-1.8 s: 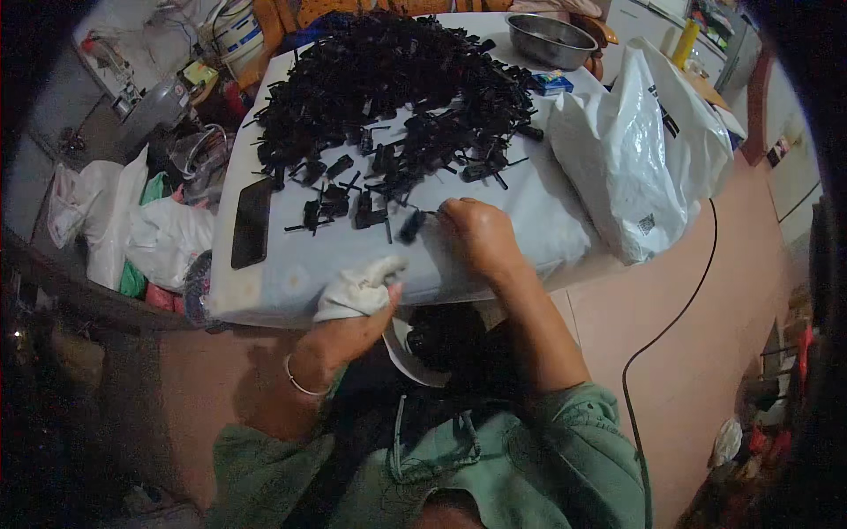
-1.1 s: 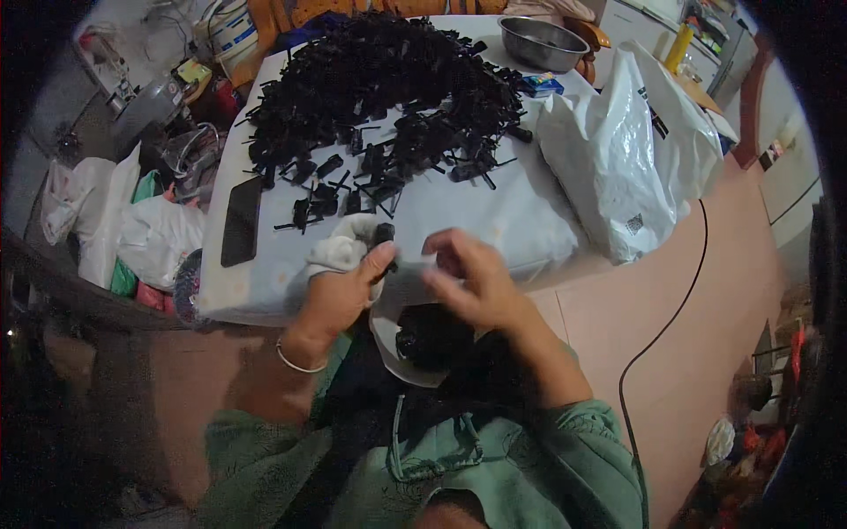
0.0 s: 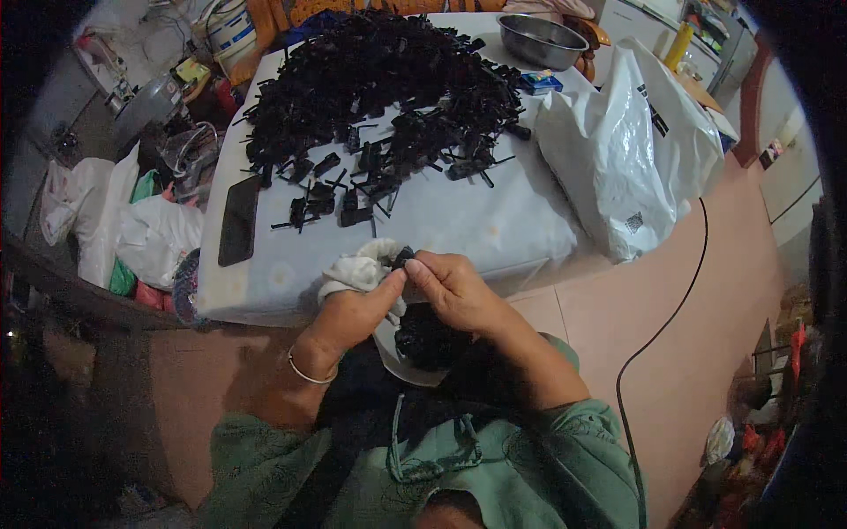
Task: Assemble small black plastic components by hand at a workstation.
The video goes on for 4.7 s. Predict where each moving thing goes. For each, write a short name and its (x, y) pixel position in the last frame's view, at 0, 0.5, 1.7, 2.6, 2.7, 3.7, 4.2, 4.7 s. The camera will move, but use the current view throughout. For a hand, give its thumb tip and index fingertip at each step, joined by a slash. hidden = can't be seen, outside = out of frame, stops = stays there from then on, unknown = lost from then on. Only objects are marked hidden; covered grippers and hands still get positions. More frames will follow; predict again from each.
black plastic component: (404, 258) (394, 258) (370, 244) (384, 269) (386, 269) hidden hidden hidden
black plastic component: (356, 216) (356, 216) (356, 216) (356, 216) (356, 216) (376, 213) (401, 241) (402, 270)
thin metal hand tool: hidden hidden (398, 277) (403, 277) (402, 278) (427, 251) (413, 262) (431, 254)
left hand: (404, 276)/(400, 254) (398, 275)/(395, 251) (371, 251)/(374, 240) (389, 284)/(396, 263) (389, 284)/(395, 261) (367, 228)/(371, 212) (399, 258)/(393, 243) (413, 284)/(416, 260)
right hand: (409, 268)/(414, 282) (400, 262)/(403, 282) (407, 288)/(404, 279) (413, 271)/(426, 282) (411, 276)/(422, 289) (422, 260)/(438, 262) (414, 270)/(420, 281) (414, 263)/(439, 266)

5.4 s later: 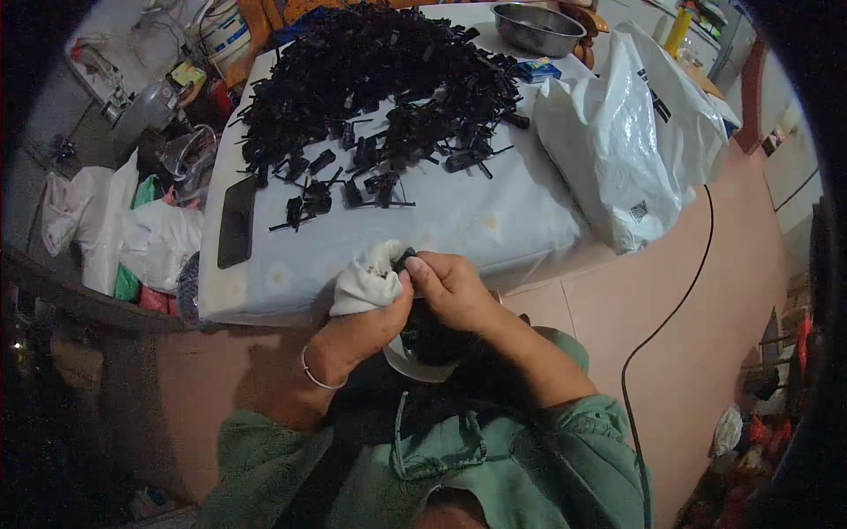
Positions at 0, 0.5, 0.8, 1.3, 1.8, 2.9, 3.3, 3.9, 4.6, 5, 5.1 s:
black plastic component: (405, 259) (374, 242) (400, 259) (398, 262) hidden hidden hidden hidden hidden hidden hidden
black plastic component: (379, 183) (379, 183) (379, 183) (379, 183) (385, 189) (401, 235) (398, 253) (408, 247) (381, 232) (393, 247) (395, 249)
thin metal hand tool: (417, 263) (408, 271) (414, 258) hidden hidden hidden (425, 231) (421, 238) (413, 255) (409, 251) (410, 246)
left hand: (406, 275)/(403, 253) (379, 255)/(380, 246) (402, 272)/(406, 250) (404, 279)/(405, 253) (372, 248)/(367, 233) (393, 256)/(390, 231) (403, 270)/(407, 238) (407, 265)/(404, 237) (388, 248)/(384, 224) (394, 259)/(399, 235) (396, 261)/(401, 238)
right hand: (407, 264)/(414, 280) (414, 276)/(412, 270) (412, 270)/(413, 268) (403, 265)/(410, 278) (416, 227)/(423, 225) (411, 276)/(413, 263) (413, 240)/(423, 236) (410, 250)/(420, 257) (412, 263)/(415, 262) (409, 257)/(411, 261) (407, 256)/(415, 265)

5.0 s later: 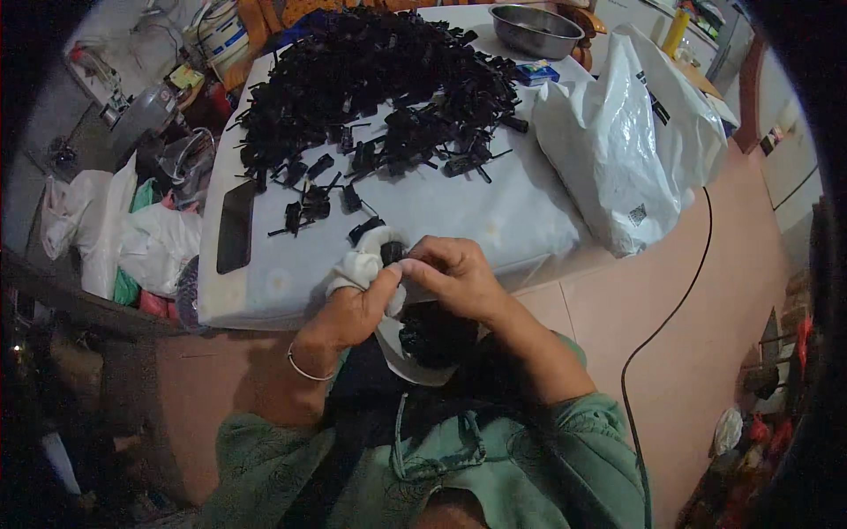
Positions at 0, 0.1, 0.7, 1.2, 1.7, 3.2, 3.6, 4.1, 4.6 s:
black plastic component: (392, 253) (394, 255) (372, 276) hidden hidden hidden hidden hidden hidden
black plastic component: (365, 230) (365, 230) (365, 230) (389, 247) (378, 252) (389, 256) (394, 260) hidden hidden
thin metal hand tool: (408, 257) (409, 251) (421, 238) (431, 228) hidden (406, 262) (421, 250) (439, 236) (456, 223)
left hand: (394, 264)/(398, 240) (396, 266)/(400, 243) (386, 292)/(383, 281) (359, 266)/(361, 237) (390, 253)/(385, 233) (393, 270)/(396, 252) (401, 277)/(402, 259) (331, 247)/(323, 214) (384, 232)/(398, 199)
right hand: (408, 262)/(410, 266) (406, 262)/(415, 270) (383, 280)/(396, 287) (425, 237)/(433, 235) (403, 281)/(415, 260) (411, 274)/(415, 276) (405, 268)/(415, 282) (431, 256)/(442, 271) (452, 230)/(467, 234)

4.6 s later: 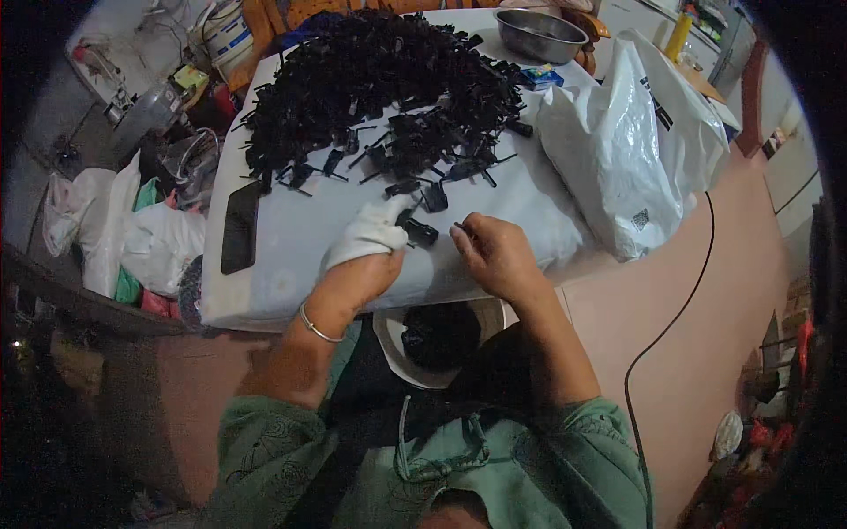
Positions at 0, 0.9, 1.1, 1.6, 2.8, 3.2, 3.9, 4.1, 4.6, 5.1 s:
black plastic component: (420, 231) (435, 270) (409, 253) (404, 256) (403, 260) (414, 300) hidden hidden hidden hidden
black plastic component: hidden (401, 221) (401, 221) (401, 221) (401, 221) (401, 221) (401, 221) (401, 221) (400, 227) (327, 311)
left hand: (388, 235)/(403, 202) (400, 267)/(404, 244) (409, 271)/(411, 243) (408, 274)/(406, 248) (407, 278)/(407, 255) (413, 314)/(416, 293) (424, 368)/(427, 362) (422, 375)/(432, 368) (363, 359)/(377, 339) (353, 308)/(351, 284)
right hand: (457, 233)/(471, 237) (437, 274)/(445, 259) (428, 273)/(433, 254) (416, 262)/(427, 272) (409, 271)/(419, 282) (434, 300)/(437, 307) (469, 334)/(479, 325) (460, 303)/(473, 290) (432, 253)/(436, 241) (365, 343)/(355, 325)

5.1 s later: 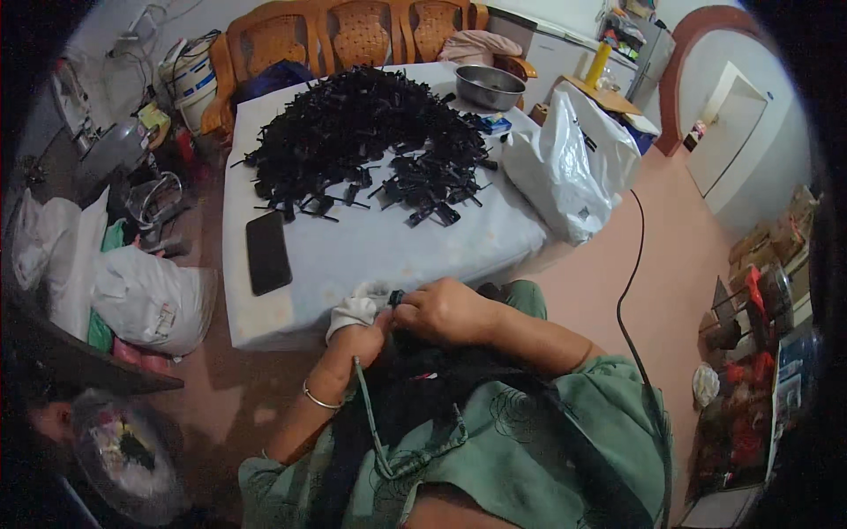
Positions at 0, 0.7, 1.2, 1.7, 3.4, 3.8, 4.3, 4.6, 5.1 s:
black plastic component: (394, 299) (483, 294) (459, 305) (461, 301) (451, 288) (447, 287) hidden hidden hidden
black plastic component: (446, 214) (446, 214) (446, 214) (446, 214) (446, 214) (446, 214) (446, 214) (436, 218) (422, 229)
left hand: (392, 307)/(385, 290) (462, 311)/(458, 293) (448, 313)/(445, 297) (455, 309)/(453, 290) (444, 310)/(445, 298) (443, 306)/(438, 293) (427, 286)/(424, 277) (434, 291)/(429, 279) (434, 283)/(431, 271)
right hand: (416, 328)/(406, 315) (474, 299)/(480, 295) (447, 303)/(440, 314) (453, 300)/(451, 319) (450, 298)/(454, 307) (449, 277)/(451, 284) (446, 242)/(449, 228) (433, 234)/(444, 222) (449, 232)/(460, 222)

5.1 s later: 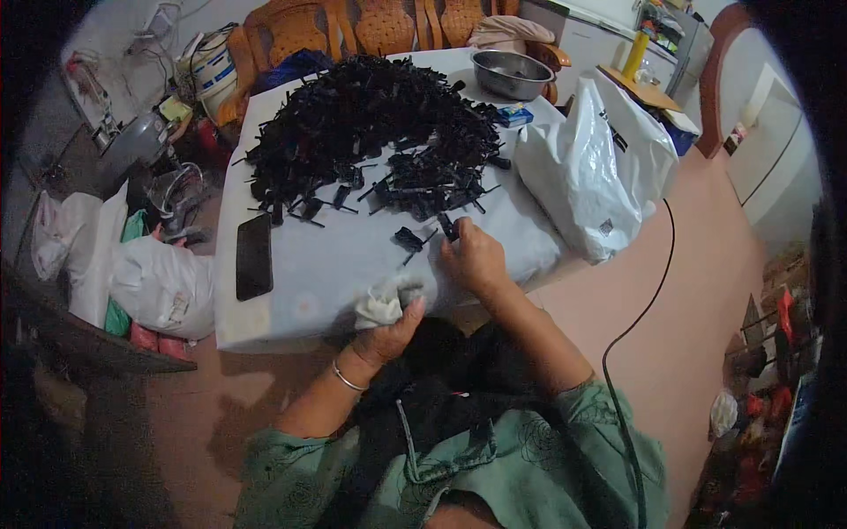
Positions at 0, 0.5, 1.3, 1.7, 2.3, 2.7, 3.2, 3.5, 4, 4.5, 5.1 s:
black plastic component: (449, 227) (453, 280) (413, 301) (417, 303) (398, 298) (403, 306) (402, 306) (407, 306) hidden hidden hidden
black plastic component: (408, 241) (408, 241) (408, 241) (408, 241) (408, 241) (408, 241) (408, 241) (408, 241) (413, 243) (407, 291) (409, 301)
thin metal hand tool: hidden hidden hidden hidden (419, 318) hidden hidden hidden hidden (428, 279) hidden
left hand: (419, 301)/(419, 287) (438, 289)/(443, 269) (417, 317)/(416, 300) (415, 313)/(410, 294) (402, 311)/(405, 286) (404, 317)/(410, 296) (407, 321)/(410, 300) (412, 322)/(413, 307) (400, 280)/(391, 266) (415, 300)/(417, 281) (410, 309)/(409, 288)
right hand: (446, 241)/(459, 230) (445, 298)/(448, 286) (423, 310)/(433, 314) (422, 303)/(421, 319) (431, 317)/(432, 309) (416, 319)/(423, 315) (414, 313)/(424, 318) (411, 310)/(419, 323) (437, 259)/(439, 250) (419, 288)/(433, 291) (413, 297)/(412, 312)

